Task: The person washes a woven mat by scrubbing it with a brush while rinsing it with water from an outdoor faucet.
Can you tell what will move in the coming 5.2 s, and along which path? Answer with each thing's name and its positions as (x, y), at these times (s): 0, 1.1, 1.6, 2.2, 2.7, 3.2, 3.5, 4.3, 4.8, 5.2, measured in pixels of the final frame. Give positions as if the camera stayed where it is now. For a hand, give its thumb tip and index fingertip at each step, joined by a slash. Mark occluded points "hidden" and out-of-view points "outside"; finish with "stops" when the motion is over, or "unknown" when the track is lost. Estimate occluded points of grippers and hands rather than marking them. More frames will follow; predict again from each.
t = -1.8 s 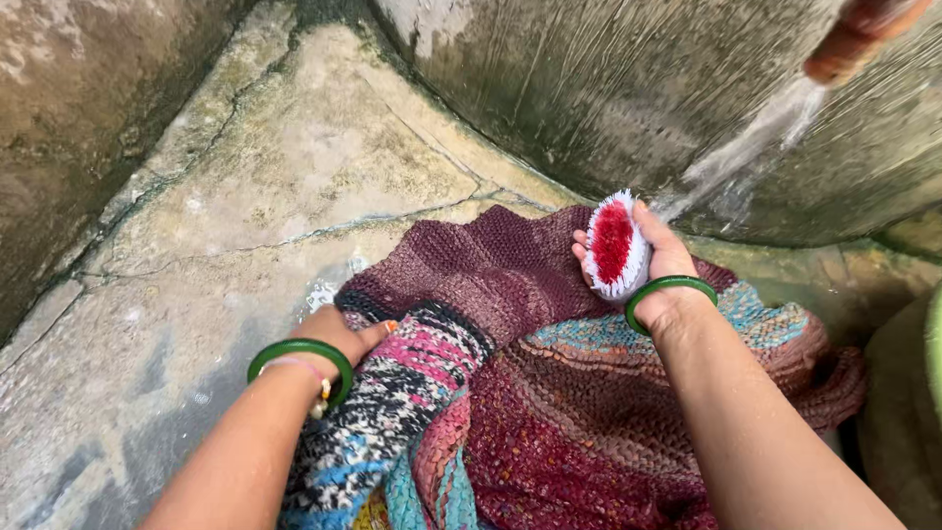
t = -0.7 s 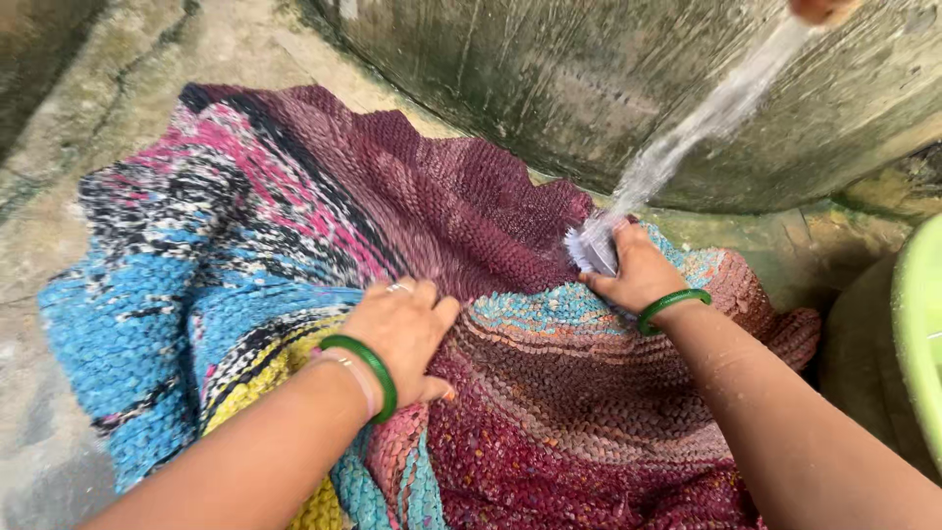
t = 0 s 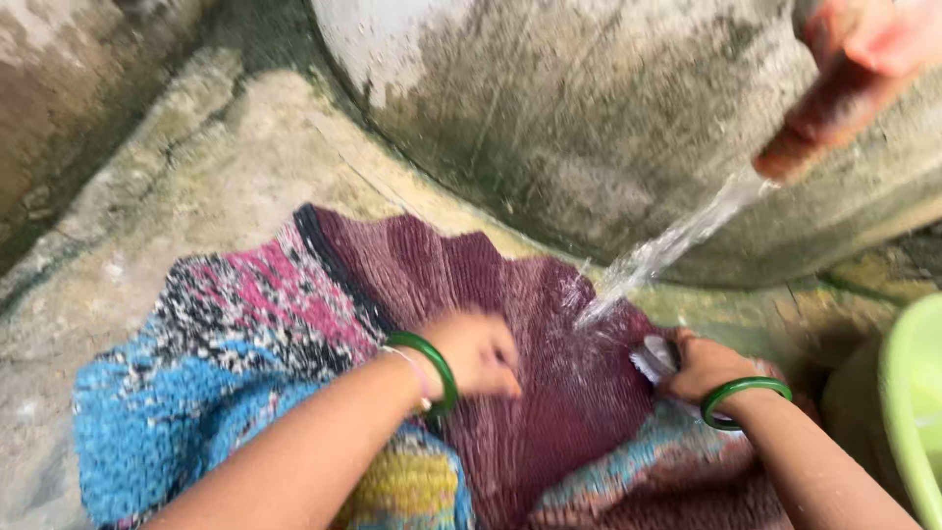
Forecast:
oval scrub brush with red and white bristles: (656, 361) (644, 352) (558, 378) (555, 351) (583, 277) (567, 292) (550, 342) (581, 394) (589, 393) (594, 357)
left hand: (505, 406)/(496, 383) (531, 463)/(539, 369) (548, 461)/(536, 380) (544, 491)/(550, 474) (560, 472)/(550, 465) (551, 429)/(516, 344) (556, 434)/(517, 343) (563, 437)/(521, 345) (567, 434)/(525, 341) (569, 429)/(525, 338)
right hand: (656, 376)/(673, 333) (635, 375)/(663, 331) (564, 393)/(578, 333) (568, 372)/(588, 334) (569, 302)/(592, 270) (556, 320)/(568, 262) (555, 360)/(561, 296) (581, 417)/(606, 346) (591, 424)/(606, 351) (592, 383)/(619, 339)

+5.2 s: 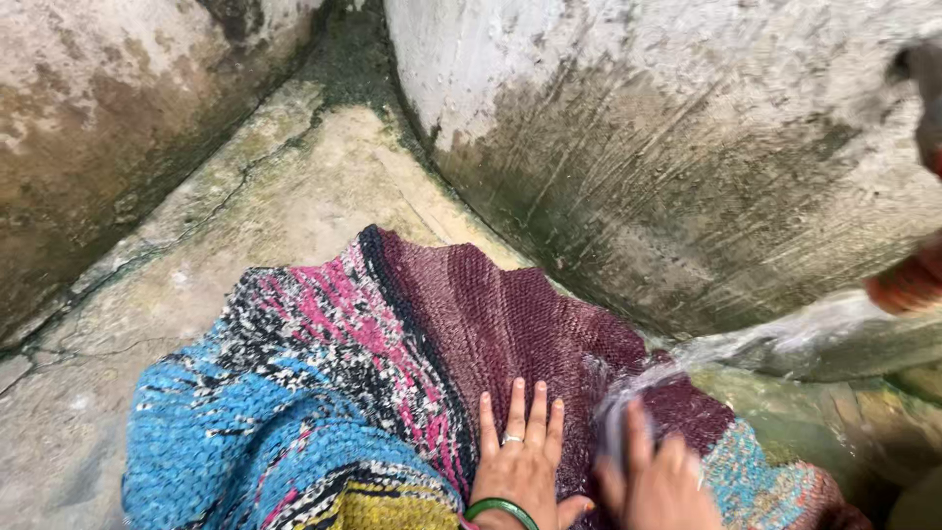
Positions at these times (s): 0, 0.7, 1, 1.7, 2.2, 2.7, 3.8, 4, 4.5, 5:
oval scrub brush with red and white bristles: (618, 427) (662, 372) (602, 464) (545, 407) (521, 394) (512, 426) (638, 488) (663, 411) (726, 392) (664, 412)
left hand: (588, 504)/(551, 397) (584, 500)/(547, 397) (585, 503)/(549, 395) (495, 432)/(493, 404) (486, 411)/(475, 381) (485, 401)/(479, 371) outside/(609, 487) outside/(601, 485) outside/(606, 484) outside/(603, 469)
right hand: (614, 455)/(646, 411) (640, 400)/(674, 361) (610, 494)/(628, 430) (547, 460)/(546, 388) (519, 445)/(522, 374) (513, 471)/(510, 399) (633, 528)/(644, 446) (654, 442)/(681, 389) (690, 404)/(739, 375) (641, 426)/(688, 387)

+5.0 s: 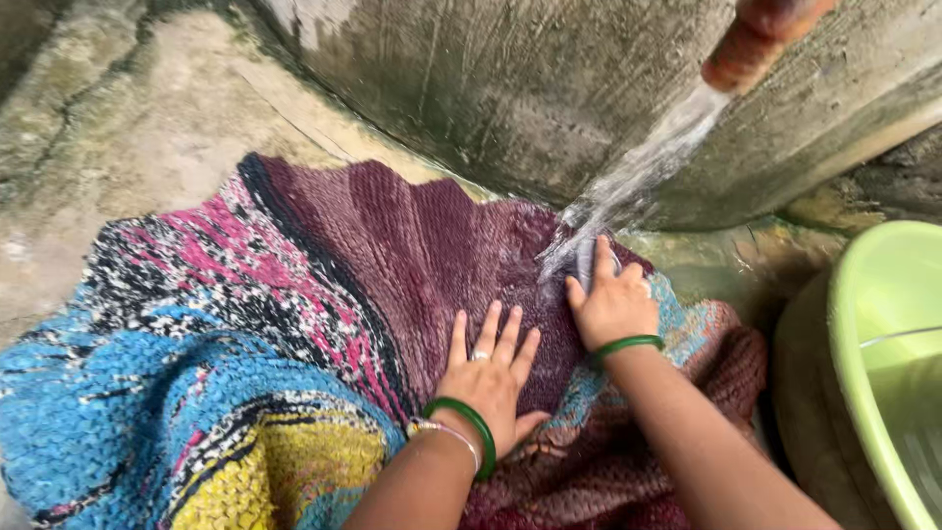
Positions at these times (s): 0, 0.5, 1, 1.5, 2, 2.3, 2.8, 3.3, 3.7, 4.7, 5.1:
multicolored woven mat: (397, 383) (397, 383) (397, 383) (397, 383) (413, 316) (478, 287) (456, 310) (442, 353) (400, 365) (421, 291) (401, 282)
oval scrub brush with red and white bristles: (589, 262) (610, 228) (592, 238) (515, 221) (637, 264) (735, 259) (667, 345) (615, 285) (554, 294) (636, 274) (624, 318)
left hand: (548, 418)/(533, 326) (550, 407)/(536, 315) (523, 337)/(522, 322) (262, 272)/(140, 212) (212, 225)/(186, 172) (468, 115)/(476, 93) (501, 390)/(495, 384) (472, 292)/(473, 291) (292, 321)/(216, 219) (474, 418)/(497, 390) (458, 329)/(451, 319)
right hand: (568, 280)/(609, 234) (581, 248)/(626, 210) (623, 215)/(569, 209) (496, 230)/(518, 198) (617, 306)/(666, 226) (717, 294)/(776, 221) (675, 375)/(694, 326) (608, 319)/(612, 253) (548, 325)/(575, 264) (631, 302)/(664, 244) (619, 352)/(644, 294)

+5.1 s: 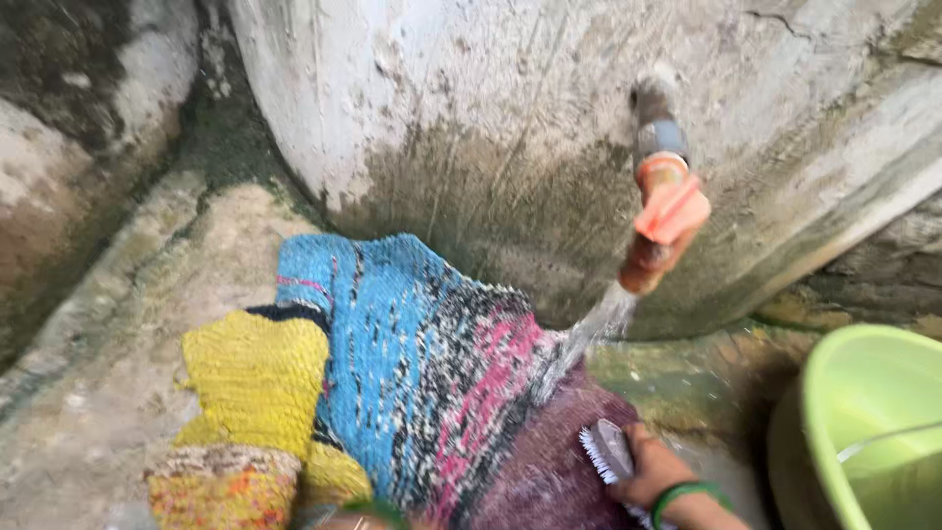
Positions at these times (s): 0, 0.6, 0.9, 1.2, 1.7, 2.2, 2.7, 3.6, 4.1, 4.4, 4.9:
multicolored woven mat: (405, 427) (409, 466) stops
oval scrub brush with red and white bristles: (609, 455) (595, 423) (580, 389) (568, 386) (554, 383) outside (458, 527) (523, 366) (580, 384) (495, 515) (483, 516)
orange-red faucet handle: (673, 211) (673, 211) (675, 222) (677, 211) (661, 184) stops
left hand: (454, 477)/(448, 466) (598, 239)/(590, 218) (655, 212)/(657, 186) (694, 229)/(686, 194) (591, 173)/(635, 178) outside/(405, 462) (437, 503)/(409, 435) (425, 495)/(398, 433) (433, 496)/(397, 434) stops
right hand: (608, 491)/(625, 429) (551, 284)/(518, 269) (564, 275)/(515, 256) (592, 272)/(538, 247) (550, 328)/(510, 342) outside/(441, 517) (494, 465)/(501, 437) (511, 372)/(540, 357) (565, 390)/(599, 367) (503, 529)/(497, 491) outside/(493, 476)

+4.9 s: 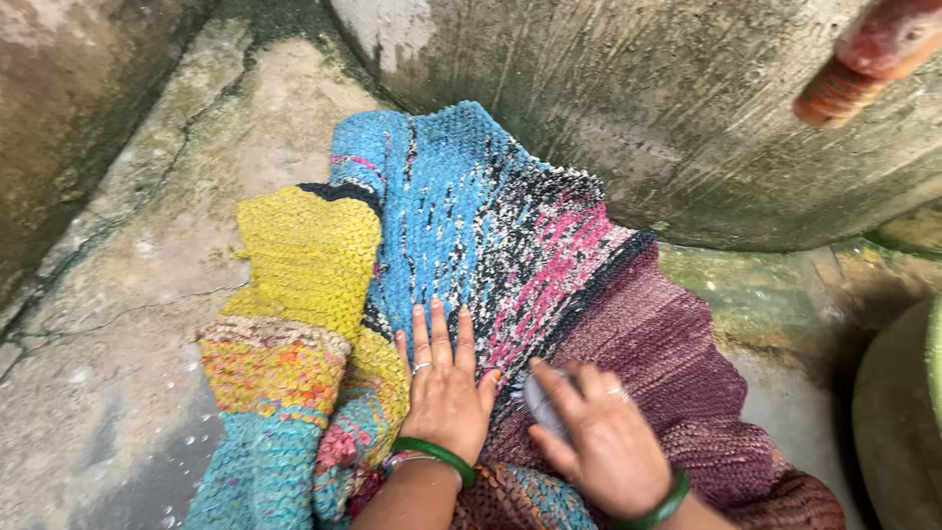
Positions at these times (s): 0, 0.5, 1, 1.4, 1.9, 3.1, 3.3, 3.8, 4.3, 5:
oval scrub brush with red and white bristles: (545, 400) (543, 382) (544, 349) (688, 267) (618, 275) (688, 287) (596, 361) (646, 320) (628, 306) (528, 353)
right hand: (558, 423)/(559, 363) (556, 399)/(571, 346) (536, 360)/(560, 329) (646, 266)/(695, 237) (605, 292)/(623, 245) (670, 295)/(711, 259) (582, 380)/(611, 326) (632, 336)/(674, 302) (607, 312)/(653, 277) (517, 370)/(544, 317)

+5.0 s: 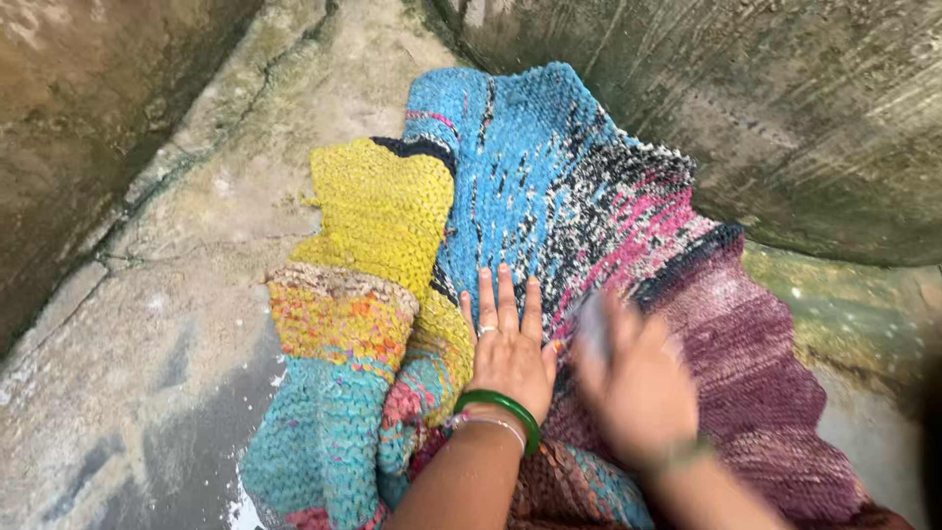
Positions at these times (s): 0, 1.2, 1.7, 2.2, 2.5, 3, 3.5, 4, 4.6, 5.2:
oval scrub brush with red and white bristles: (593, 330) (573, 377) (567, 345) (657, 291) (669, 348) (657, 363) (634, 349) (745, 309) (782, 322) (754, 300)
right hand: (580, 345)/(614, 293) (570, 396)/(591, 326) (553, 368)/(583, 306) (636, 302)/(684, 268) (663, 369)/(682, 313) (654, 386)/(680, 338) (608, 364)/(661, 311) (724, 318)/(774, 281) (755, 315)/(827, 292) (717, 302)/(774, 277)

